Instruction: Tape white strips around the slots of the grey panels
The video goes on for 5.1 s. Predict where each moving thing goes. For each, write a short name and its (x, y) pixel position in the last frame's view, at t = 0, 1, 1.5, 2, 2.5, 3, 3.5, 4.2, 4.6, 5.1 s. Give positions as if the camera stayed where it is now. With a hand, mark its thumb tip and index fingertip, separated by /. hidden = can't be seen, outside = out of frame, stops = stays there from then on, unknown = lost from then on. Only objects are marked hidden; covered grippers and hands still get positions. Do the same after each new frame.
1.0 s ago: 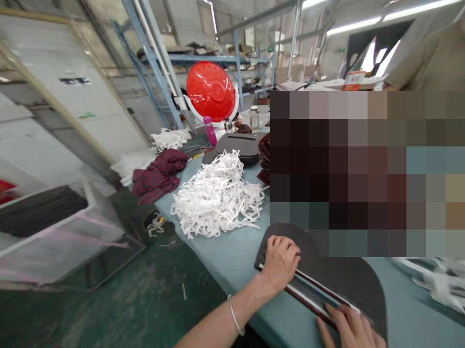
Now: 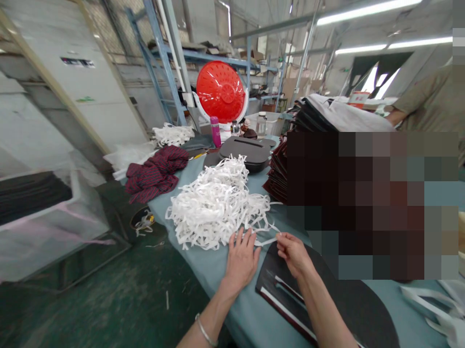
white tape strip: (266, 242) hidden hidden outside (314, 337) (315, 326) (315, 324) (316, 325) (314, 323) (317, 327)
left hand: (259, 248)/(258, 234) (271, 225)/(274, 225) unknown

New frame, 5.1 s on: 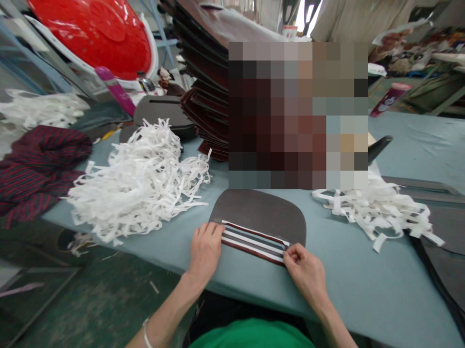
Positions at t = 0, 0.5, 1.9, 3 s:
white tape strip: (254, 244) (253, 244) (245, 236) (259, 243)
left hand: (220, 235)/(225, 230) (231, 253)/(233, 234) (231, 234)/(228, 219) (223, 233)/(228, 218)
right hand: (288, 253)/(289, 261) (288, 253)/(289, 260) (270, 237)/(269, 242) (233, 229)/(226, 226)

